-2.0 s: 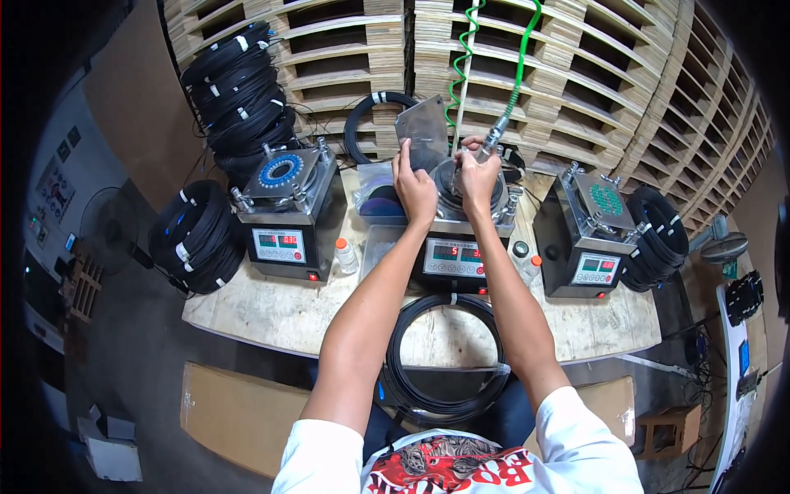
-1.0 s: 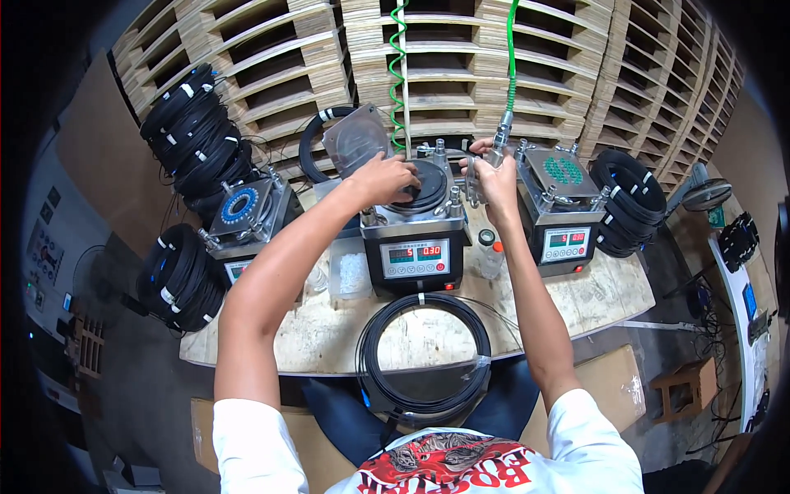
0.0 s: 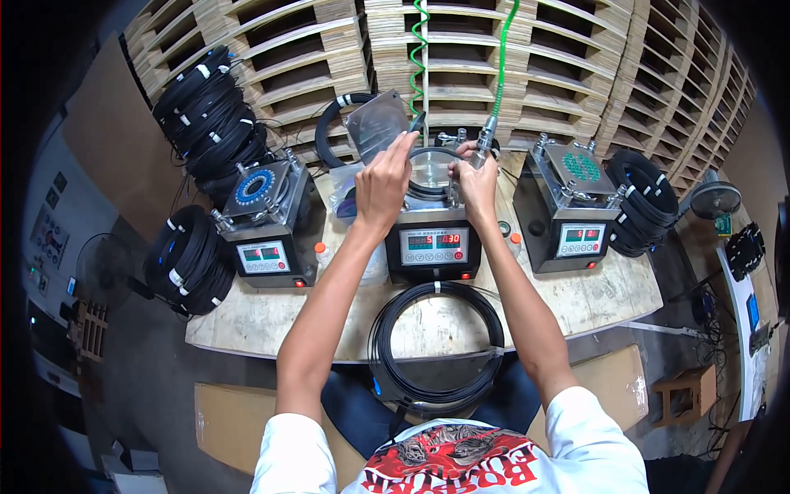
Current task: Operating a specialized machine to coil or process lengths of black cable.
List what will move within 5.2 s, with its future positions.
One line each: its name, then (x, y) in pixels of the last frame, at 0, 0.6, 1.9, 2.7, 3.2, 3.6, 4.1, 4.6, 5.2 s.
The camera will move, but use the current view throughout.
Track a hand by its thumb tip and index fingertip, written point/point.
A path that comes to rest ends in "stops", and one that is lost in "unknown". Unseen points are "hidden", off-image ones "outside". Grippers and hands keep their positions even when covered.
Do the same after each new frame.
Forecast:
metal air gun on green hose: (479, 154) (474, 148) (517, 137) (458, 95) (447, 106) stops
round black polishing pad: (416, 127) (411, 139) (435, 171) stops
clear bottle with orange cap: (512, 246) (512, 246) (512, 246) (512, 246) (512, 246) (510, 251) (509, 184) (423, 166) (445, 146)
left hand: (407, 159)/(415, 131) (407, 170)/(411, 139) (436, 187)/(438, 173) (428, 167)/(424, 159) (402, 146)/(399, 136) (378, 147)/(377, 140) (372, 154)/(371, 143) (380, 152)/(377, 143) (382, 152)/(378, 144)
right hand: (462, 161)/(461, 152) (464, 153)/(465, 145) (501, 141)/(499, 129) (440, 98)/(455, 96) (496, 145)/(493, 131) (514, 261)/(526, 245) (506, 199)/(513, 181) (451, 151)/(433, 153) (463, 132)/(458, 132)

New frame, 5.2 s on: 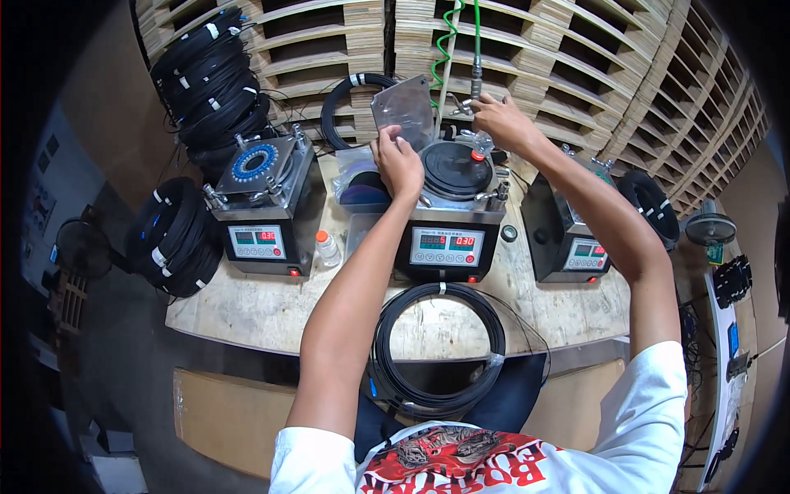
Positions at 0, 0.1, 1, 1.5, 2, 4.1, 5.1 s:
square metal fixture plate with green sockets: (402, 111) (403, 111) (404, 107) (405, 114) (451, 130) (452, 160) (452, 160)
clear bottle with orange cap: (481, 144) (489, 154) (523, 241) (519, 262) stops
left hand: (404, 138)/(401, 129) (403, 138)/(400, 129) (402, 138)/(397, 127) (404, 142)/(395, 138) (413, 152)/(434, 123) (434, 137)/(420, 109) (387, 267)/(382, 256)
right hand: (491, 130)/(486, 130) (497, 139)/(492, 138) (515, 245)/(527, 226) (533, 245)/(547, 227) (490, 116)/(476, 130) (488, 135)/(484, 124) (506, 268)/(504, 261)

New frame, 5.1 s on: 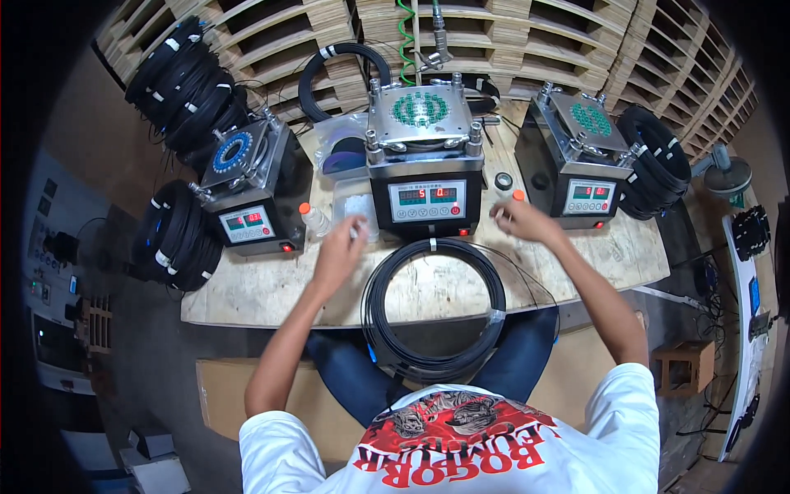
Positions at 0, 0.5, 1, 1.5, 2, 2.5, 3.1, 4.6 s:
black cable coil with blue connectors: (434, 308) (432, 312) (389, 320) (213, 245) (225, 205) (248, 209) (223, 210) (233, 205)
left hand: (368, 233)/(363, 223) (395, 280)/(378, 264) (353, 293)/(334, 274) (196, 243)/(179, 221) (190, 221)/(194, 222) (198, 241)/(204, 240) (210, 266)/(222, 265) (185, 126)/(192, 122)
right hand: (496, 219)/(494, 212) (483, 268)/(496, 253) (450, 256)/(451, 227) (249, 179)/(256, 148) (287, 165)/(291, 152) (321, 213)/(335, 195) (256, 264)/(261, 270) (265, 101)/(268, 94)

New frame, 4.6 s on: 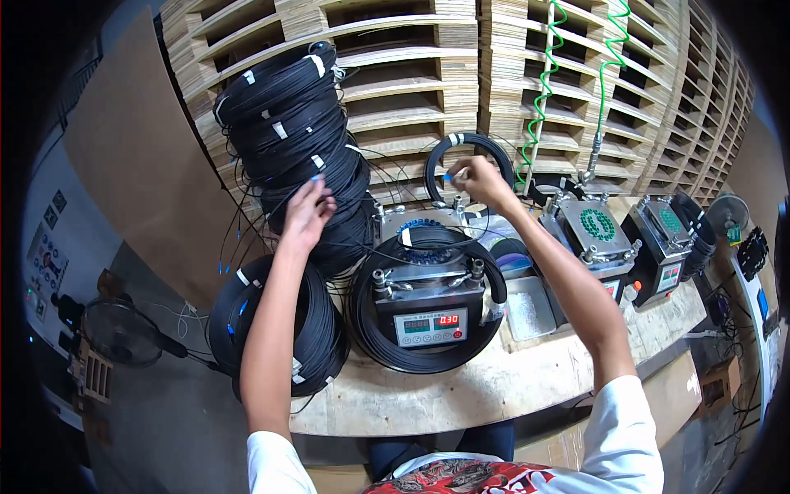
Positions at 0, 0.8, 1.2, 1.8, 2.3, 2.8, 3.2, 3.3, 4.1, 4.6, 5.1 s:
left hand: (325, 180)/(330, 178) (408, 217)/(406, 212) (402, 218)/(402, 212) (407, 221)/(409, 215) (412, 219)/(412, 218) (429, 207)/(422, 214) (428, 216)/(429, 215) (425, 217)/(429, 215) (422, 215)/(431, 215) (413, 212)/(405, 213) (366, 199)/(369, 211)
right hand: (460, 183)/(458, 176) (446, 220)/(439, 221) (442, 224)/(438, 223) (438, 228)/(438, 221) (438, 228)/(442, 226) (434, 212)/(439, 201) (468, 193)/(467, 194) (472, 195)/(468, 192) (467, 192)/(459, 189) (483, 180)/(482, 166) (491, 245)/(484, 229)

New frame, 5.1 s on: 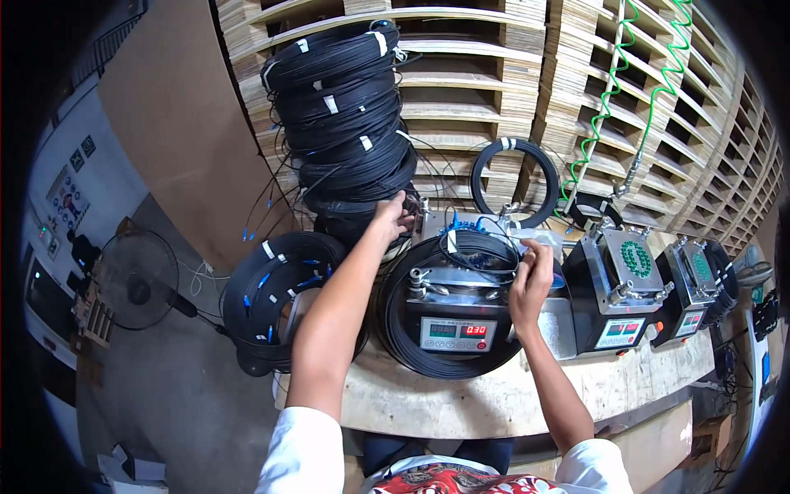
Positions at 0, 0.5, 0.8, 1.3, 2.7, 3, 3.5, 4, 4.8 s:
left hand: (406, 188)/(406, 201) (412, 186)/(413, 195) (415, 195)/(409, 190) (450, 298)/(444, 275) (408, 293)/(400, 275) (413, 279)/(400, 260) (406, 273)/(400, 251) stops
right hand: (531, 260)/(528, 243) (539, 260)/(536, 248) (540, 264)/(539, 252) (544, 258)/(541, 249) (528, 278)/(539, 264) (492, 296)/(521, 274) (533, 289)/(536, 282) (544, 284)/(541, 287) (479, 340)/(481, 312)

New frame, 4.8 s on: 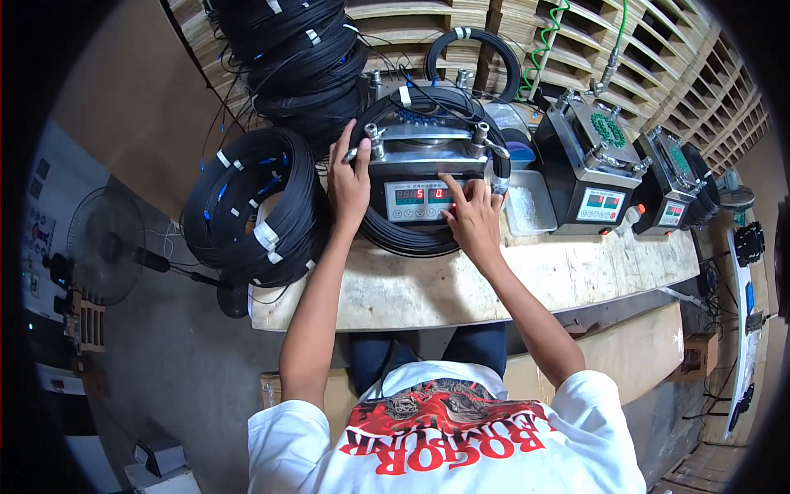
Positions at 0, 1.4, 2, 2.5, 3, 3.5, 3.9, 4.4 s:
left hand: (370, 140)/(357, 122) (365, 158)/(352, 155) (366, 63)/(363, 85) (377, 83)/(359, 73) (383, 72)/(365, 76) (382, 70)/(369, 76) (363, 60)/(363, 71) (359, 60)/(364, 75)
right hand: (453, 210)/(450, 175) (501, 149)/(511, 159) (462, 74)/(472, 82) (469, 74)/(470, 70) (458, 78)/(463, 69) (478, 68)/(474, 81) (497, 65)/(487, 67) (493, 65)/(479, 69)

